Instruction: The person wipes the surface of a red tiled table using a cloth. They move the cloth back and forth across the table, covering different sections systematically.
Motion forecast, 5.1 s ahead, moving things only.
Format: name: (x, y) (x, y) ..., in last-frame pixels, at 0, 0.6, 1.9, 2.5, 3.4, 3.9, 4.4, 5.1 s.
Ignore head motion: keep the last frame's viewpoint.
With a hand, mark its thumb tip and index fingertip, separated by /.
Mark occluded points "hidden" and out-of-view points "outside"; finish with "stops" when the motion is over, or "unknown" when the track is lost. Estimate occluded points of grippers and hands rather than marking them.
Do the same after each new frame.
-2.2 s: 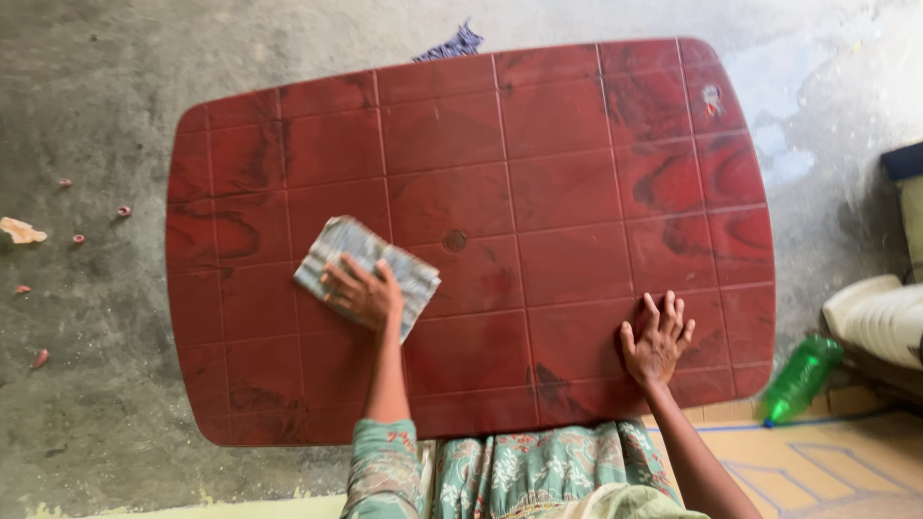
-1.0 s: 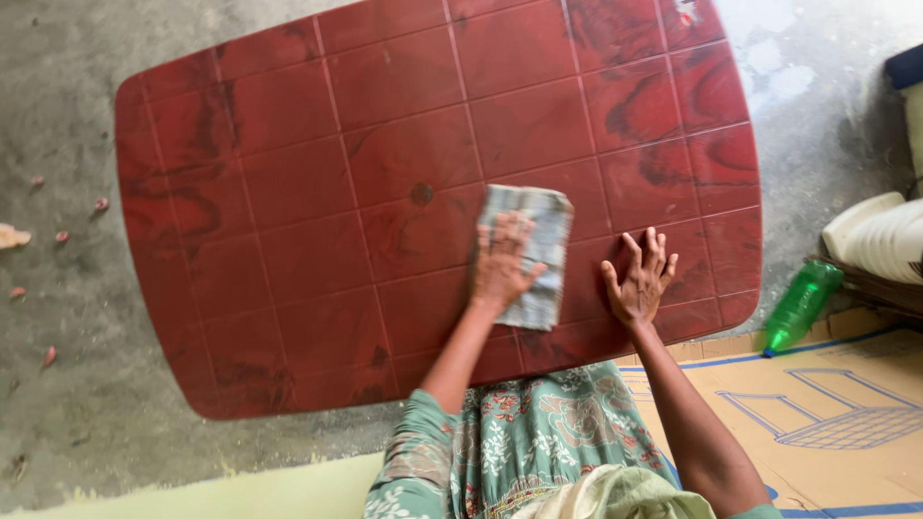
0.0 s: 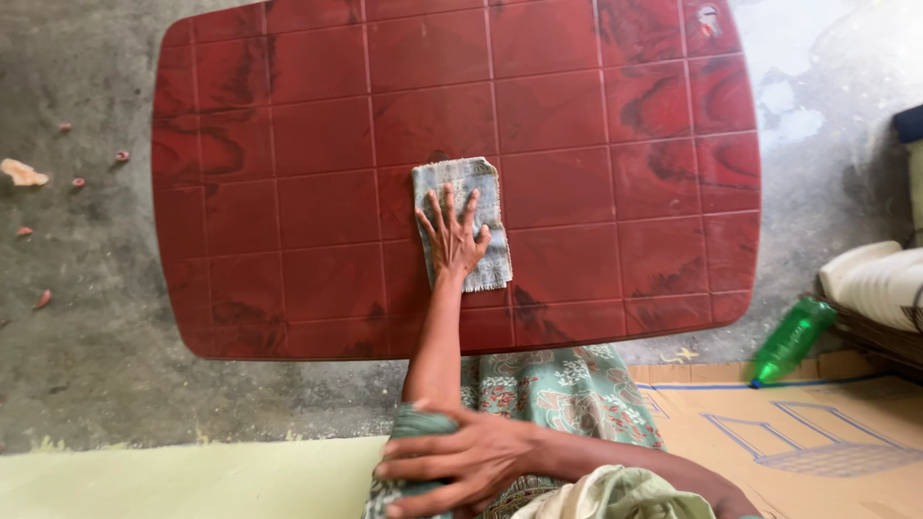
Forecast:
gray folded cleaning cloth: (461, 225) (547, 261) (295, 284) (500, 279) (578, 276) (661, 115) (692, 80) (703, 44)
left hand: (485, 225)/(472, 189) (573, 272)/(574, 232) (316, 267)/(284, 249) (520, 265)/(489, 242) (595, 266)/(555, 257) (659, 281)/(618, 292) (668, 264)/(633, 272) (712, 263)/(693, 296)
right hand: (444, 518)/(405, 497) (618, 270)/(632, 257) (566, 275)/(601, 263) (706, 221)/(709, 212) (587, 276)/(567, 246) (656, 133)/(633, 98) (661, 102)/(638, 68) (687, 87)/(652, 80)

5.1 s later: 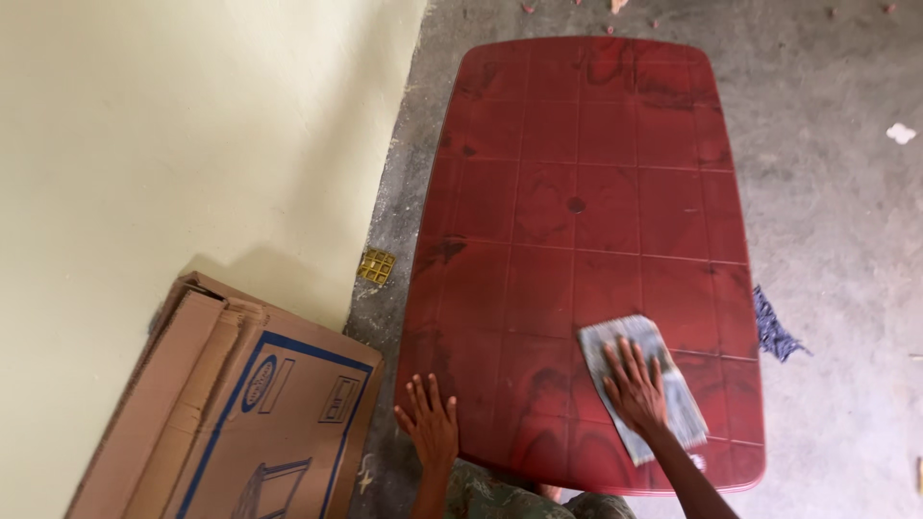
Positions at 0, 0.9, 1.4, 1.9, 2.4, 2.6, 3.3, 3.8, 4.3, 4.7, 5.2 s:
gray folded cleaning cloth: (642, 388) (584, 431) (696, 401) (589, 410) (585, 372) (673, 373) (498, 361) (430, 383) (458, 287) (505, 327) (425, 337)
left hand: (453, 395)/(429, 372) (464, 401)/(431, 378) (466, 405)/(431, 381) (463, 398)/(428, 371) (458, 424)/(432, 382) (455, 429)/(433, 380) (441, 422)/(423, 352) (405, 365)/(409, 330) (403, 291)/(408, 268) (393, 274)/(406, 247) (411, 240)/(420, 224)
right hand: (606, 377)/(612, 342) (545, 447)/(545, 410) (655, 396)/(679, 360) (546, 414)/(546, 378) (546, 371)/(545, 335) (630, 354)/(647, 319) (474, 343)/(492, 316) (405, 372)/(431, 346) (436, 268)/(460, 249) (495, 301)/(528, 293) (415, 312)/(446, 310)

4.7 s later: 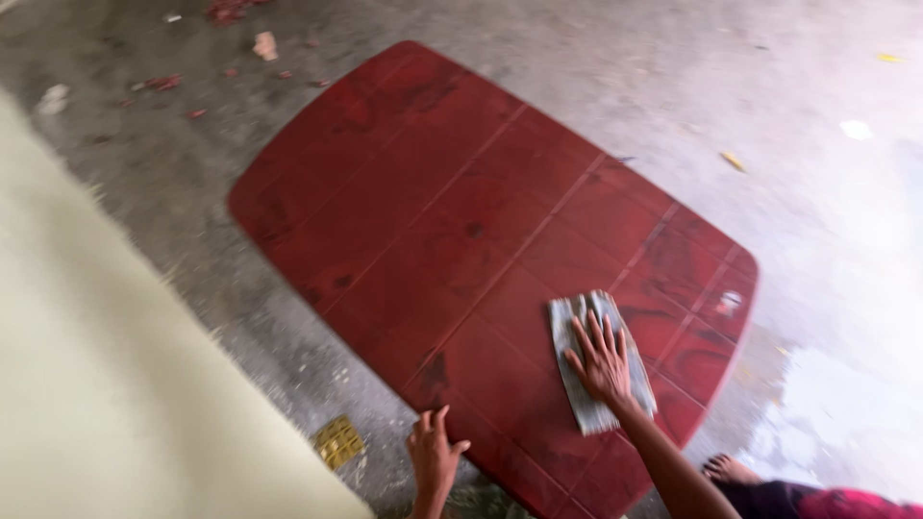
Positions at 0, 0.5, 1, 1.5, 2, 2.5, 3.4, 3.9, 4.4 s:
gray folded cleaning cloth: (600, 362) (577, 451) (460, 319) (440, 284) (381, 223) (477, 307) (302, 181) (406, 186) (486, 227)
left hand: (469, 442)/(444, 409) (443, 400)/(427, 379) (455, 299)/(459, 281) (464, 279)/(462, 245) (406, 211)/(389, 179) (502, 306)/(509, 271) (325, 166)/(308, 143) (426, 178)/(419, 151) (496, 233)/(521, 210)
right hand: (565, 354)/(576, 319) (539, 445)/(560, 412) (457, 305)/(472, 278) (539, 345)/(567, 338) (545, 350)/(573, 343) (543, 340)/(572, 335) (524, 340)/(553, 349) (515, 340)/(545, 345) (513, 341)/(541, 346)

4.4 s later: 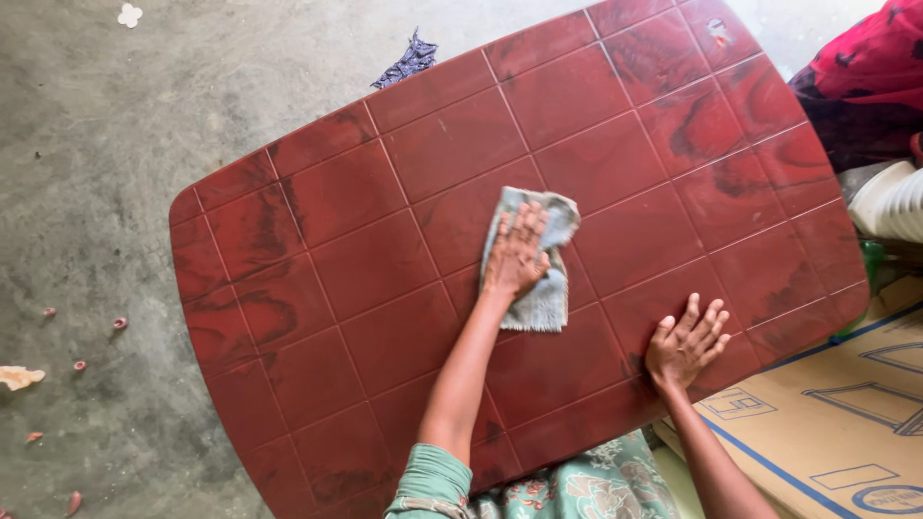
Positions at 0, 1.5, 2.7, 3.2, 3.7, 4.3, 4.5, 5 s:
gray folded cleaning cloth: (529, 259) (336, 473) (533, 412) (369, 453) (309, 338) (276, 256) (278, 240) (372, 187)
left hand: (543, 254)/(541, 211) (334, 453)/(289, 449) (565, 402)/(528, 377) (385, 421)/(340, 423) (329, 315)/(288, 307) (301, 237)/(263, 223) (306, 223)/(268, 207) (406, 181)/(376, 150)
right hand: (669, 318)/(696, 295) (690, 315)/(720, 295) (694, 321)/(728, 303) (691, 321)/(724, 302) (696, 293)/(724, 271) (570, 279)/(595, 252) (567, 278)/(592, 252) (560, 285)/(584, 257)

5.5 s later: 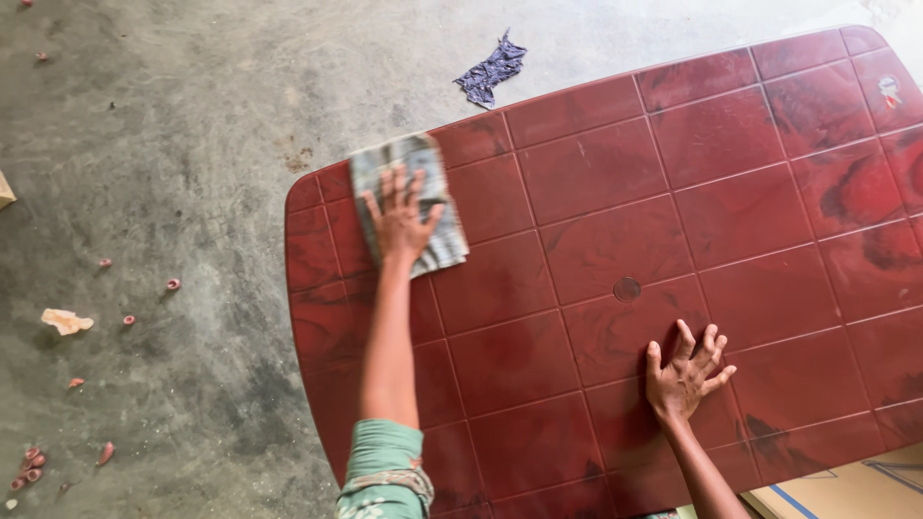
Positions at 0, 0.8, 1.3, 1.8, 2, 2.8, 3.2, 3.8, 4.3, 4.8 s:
gray folded cleaning cloth: (408, 206) (473, 236) (436, 275) (380, 335) (450, 314) (610, 337) (764, 295) (790, 264) (583, 254) (601, 168)
left hand: (442, 206)/(418, 170) (504, 225)/(470, 199) (469, 279)/(448, 241) (410, 314)/(372, 297) (481, 303)/(448, 278) (538, 348)/(507, 339) (542, 340)/(506, 343) (553, 337)/(516, 344) (557, 339)/(520, 348) (556, 344)/(517, 353)
right hand: (650, 344)/(683, 321) (645, 342)/(678, 320) (653, 341)/(686, 320) (651, 338)/(686, 319) (655, 339)/(687, 320) (578, 344)/(572, 307) (724, 291)/(735, 253) (753, 251)/(789, 214) (549, 265)/(548, 217) (567, 174)/(575, 127)

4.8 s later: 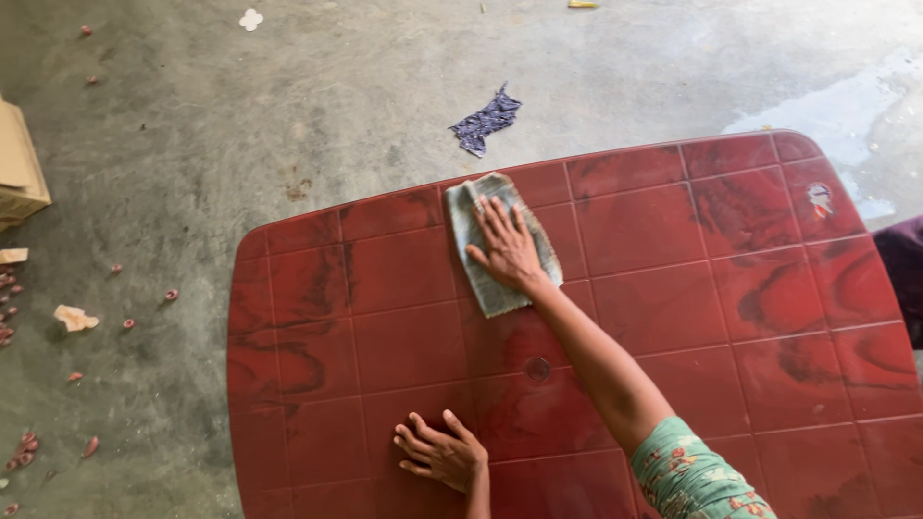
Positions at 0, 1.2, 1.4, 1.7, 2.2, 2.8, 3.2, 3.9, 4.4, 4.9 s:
gray folded cleaning cloth: (502, 244) (798, 257) (819, 314) (824, 357) (618, 302) (635, 436) (626, 502) outside (486, 432) (349, 467)
left hand: (447, 412)/(411, 416) (431, 403)/(397, 406) (430, 397)/(396, 400) (434, 393)/(399, 397) (435, 392)/(398, 395) (425, 401)/(387, 398) (351, 503)/(319, 504) (359, 517)/outside (371, 514)/outside (363, 512)/(332, 515)
right hand: (468, 247)/(479, 204) (776, 233)/(826, 216) (804, 285)/(857, 274) (812, 316)/(872, 313) (588, 289)/(617, 255) (596, 418)/(624, 380) (599, 468)/(647, 445) (570, 498)/(604, 468) (457, 416)/(479, 382) (321, 485)/(314, 439)

